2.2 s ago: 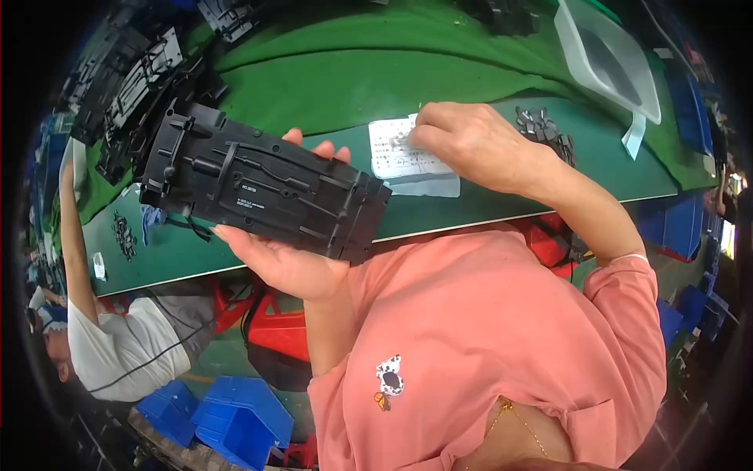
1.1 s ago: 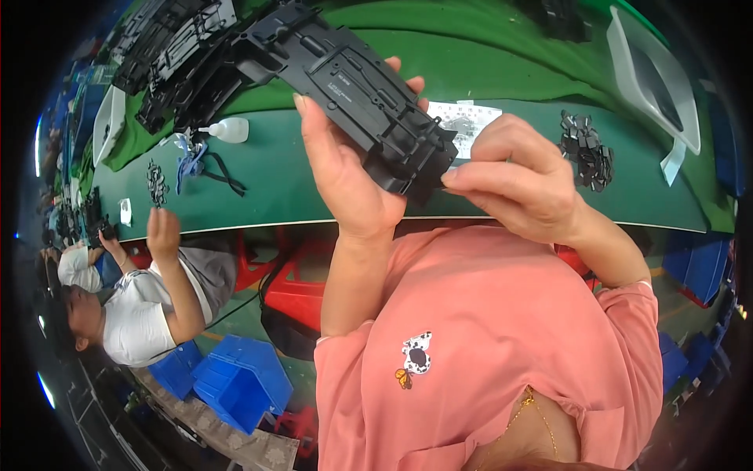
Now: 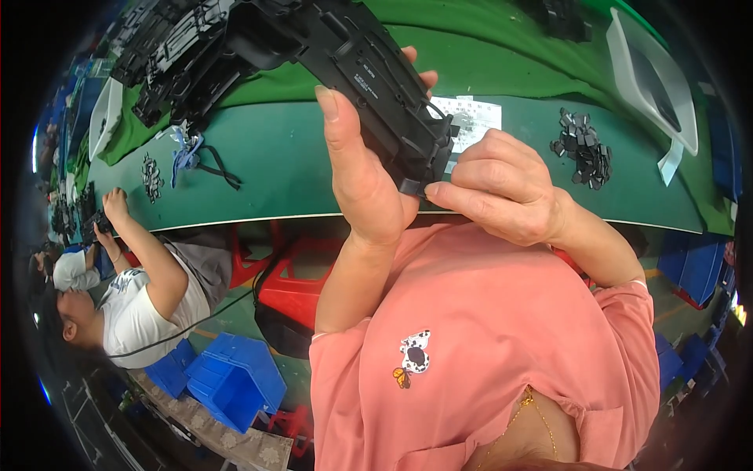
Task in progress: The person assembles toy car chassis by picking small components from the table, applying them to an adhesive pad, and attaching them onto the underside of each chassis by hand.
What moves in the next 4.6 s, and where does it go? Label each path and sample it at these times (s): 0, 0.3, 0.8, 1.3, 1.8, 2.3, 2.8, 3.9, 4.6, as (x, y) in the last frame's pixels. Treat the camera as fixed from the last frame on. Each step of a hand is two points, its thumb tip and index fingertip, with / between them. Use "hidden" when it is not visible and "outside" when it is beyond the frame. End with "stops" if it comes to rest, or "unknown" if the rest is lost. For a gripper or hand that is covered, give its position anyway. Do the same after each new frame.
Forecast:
black toy car chassis: (359, 88) (330, 93) (349, 67) (175, 70) (161, 42) (149, 28) (149, 28) hidden hidden
black toy car chassis: hidden hidden hidden outside outside outside (440, 30) (352, 125) (370, 128)
small black plastic part: (422, 194) (423, 188) (434, 184) hidden hidden hidden hidden hidden hidden
left hand: (306, 100)/(378, 47) (300, 139)/(335, 47) (323, 145)/(346, 46) (146, 95)/(161, 62) (134, 86)/(158, 75) (210, 83)/(219, 66) (250, 51)/(302, 21) (278, 128)/(360, 74) (299, 123)/(386, 80)
right hand: (456, 198)/(440, 187) (465, 177)/(461, 170) (446, 178)/(443, 194) (545, 158)/(537, 169) (538, 74)/(529, 88) outside outside (604, 126)/(601, 119) (585, 131)/(580, 116)

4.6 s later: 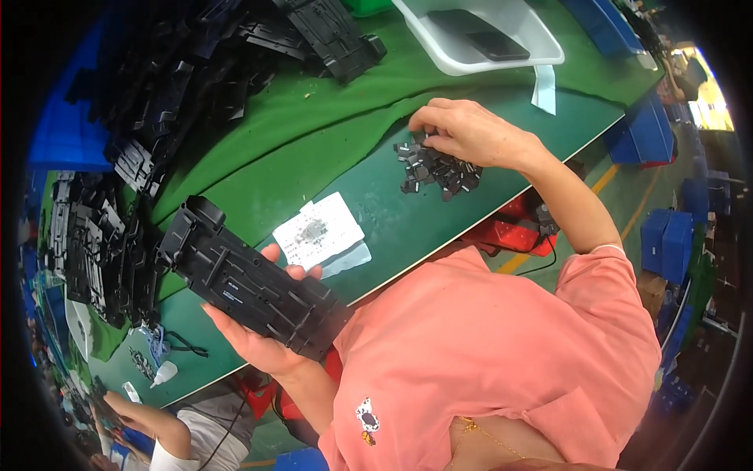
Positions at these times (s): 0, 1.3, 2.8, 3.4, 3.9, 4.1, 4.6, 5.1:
black toy car chassis: (249, 285) (245, 299) (242, 306) (236, 296) (236, 279) (229, 281) stops
small black plastic part: (420, 135) (364, 205) hidden (309, 219) (311, 241) (313, 265) (319, 274) (311, 276)
left hand: (204, 313)/(235, 247) (207, 326)/(225, 264) (207, 336)/(223, 274) (199, 321)/(213, 261) (189, 302)/(213, 237) (186, 310)/(211, 240) unknown
right hand: (433, 141)/(421, 130) (362, 195)/(359, 197) (327, 219)/(329, 213) (316, 210)/(326, 216) (332, 233)/(322, 227) (341, 253)/(324, 255) (354, 271)/(336, 269) (347, 269)/(327, 268)

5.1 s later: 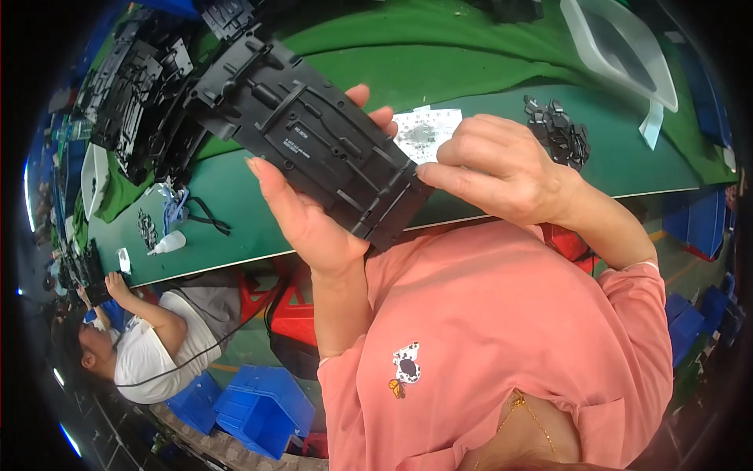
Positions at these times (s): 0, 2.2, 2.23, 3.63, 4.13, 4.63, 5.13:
black toy car chassis: (312, 141) (311, 157) (310, 160) (299, 162) (302, 158) stops
small black plastic part: hidden (497, 111) (486, 114) (444, 121) (441, 120) stops
left hand: (240, 172)/(315, 89) (244, 170)/(280, 112) (245, 169)/(280, 112) (241, 171)/(272, 117) (245, 165)/(278, 112) stops
right hand: (455, 184)/(443, 171) (510, 111)/(506, 106) (502, 113)/(499, 108) (450, 109)/(456, 117) (452, 127)/(453, 123) (449, 138)/(440, 130) (444, 107)/(454, 115)

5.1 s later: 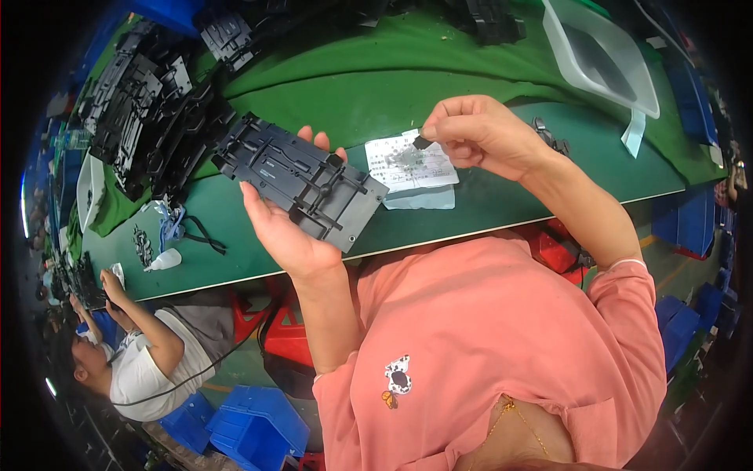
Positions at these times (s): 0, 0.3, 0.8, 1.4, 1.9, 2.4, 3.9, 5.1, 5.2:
black toy car chassis: (298, 180) (292, 187) (282, 190) (284, 191) (285, 189) (236, 244) (149, 137) (118, 89) (118, 89)
black toy car chassis: (494, 20) (494, 20) (494, 20) (494, 20) (494, 20) (494, 20) (494, 20) outside outside
small black plastic part: (421, 141) (421, 145) (377, 227) (380, 238) (376, 237) (364, 237) hidden hidden hidden
left hand: (244, 186)/(275, 136) (246, 183)/(279, 134) (250, 165)/(300, 120) (254, 167)/(309, 111) (255, 169)/(316, 107) (266, 243)/(246, 139) (150, 154)/(162, 115) (135, 159)/(158, 145) (143, 161)/(167, 145)
right hand: (429, 131)/(438, 139) (431, 135)/(434, 143) (403, 223)/(384, 219) (408, 226)/(388, 228) (408, 227)/(385, 228) (385, 224)/(392, 241) (478, 195)/(471, 203) (472, 16)/outside (466, 10)/outside

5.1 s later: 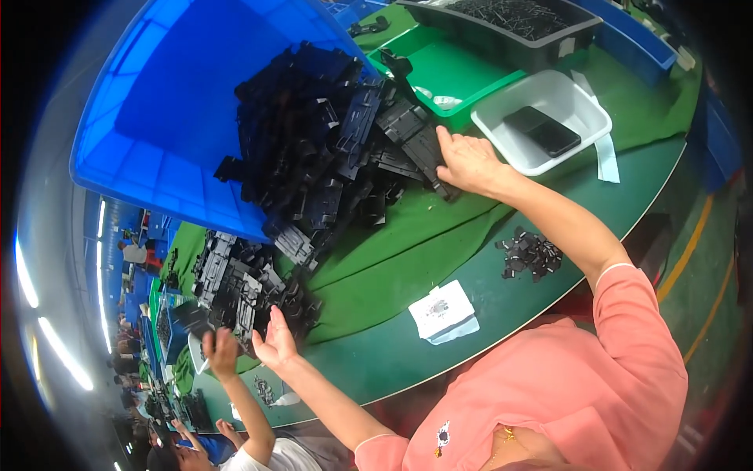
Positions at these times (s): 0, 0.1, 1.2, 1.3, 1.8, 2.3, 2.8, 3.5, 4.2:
black toy car chassis: (419, 141) (415, 143) (418, 268) (417, 276) (435, 296) (461, 334) (358, 339) (381, 348) (375, 357)
small black plastic part: hidden hidden hidden hidden hidden hidden (537, 239) (495, 263) hidden
left hand: (252, 329)/(266, 319) (260, 332)/(275, 319) (361, 286)/(378, 256) (376, 288)/(397, 261) (353, 317)/(356, 293) (436, 361)/(430, 343) (358, 356)/(346, 318) (333, 351)/(358, 310) (332, 368)/(355, 326)
right hand: (439, 171)/(447, 133) (434, 169)/(446, 138) (433, 267)/(434, 274) (429, 276)/(431, 288) (444, 276)/(438, 290) (427, 276)/(441, 296) (545, 245)/(540, 234) (501, 259)/(499, 260) (459, 301)/(450, 297)

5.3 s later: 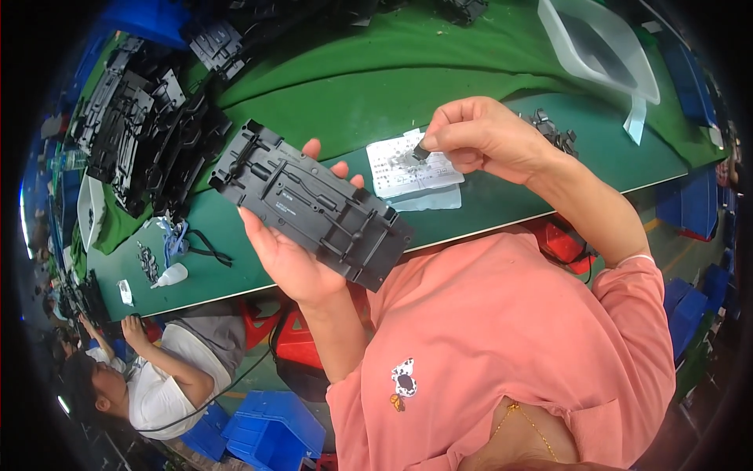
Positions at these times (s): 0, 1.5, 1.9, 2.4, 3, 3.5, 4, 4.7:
black toy car chassis: (312, 206) (297, 203) (292, 251) (309, 259) (290, 205) (289, 203) (294, 210) (291, 216)
small black plastic part: (421, 152) (411, 218) (410, 212) (416, 211) hidden hidden hidden hidden
left hand: (241, 212)/(278, 150) (221, 254)/(269, 146) (231, 328)/(291, 167) (255, 339)/(322, 174) (216, 223)/(240, 154) (222, 221)/(242, 158) (227, 227)/(244, 164) (227, 238)/(247, 173)
right hand: (429, 142)/(441, 146) (449, 228)/(429, 219) (428, 217)/(428, 228) (431, 219)/(428, 229) (523, 119)/(526, 105) (524, 115)/(525, 107) (458, 148)/(446, 138) (439, 164)/(437, 158)

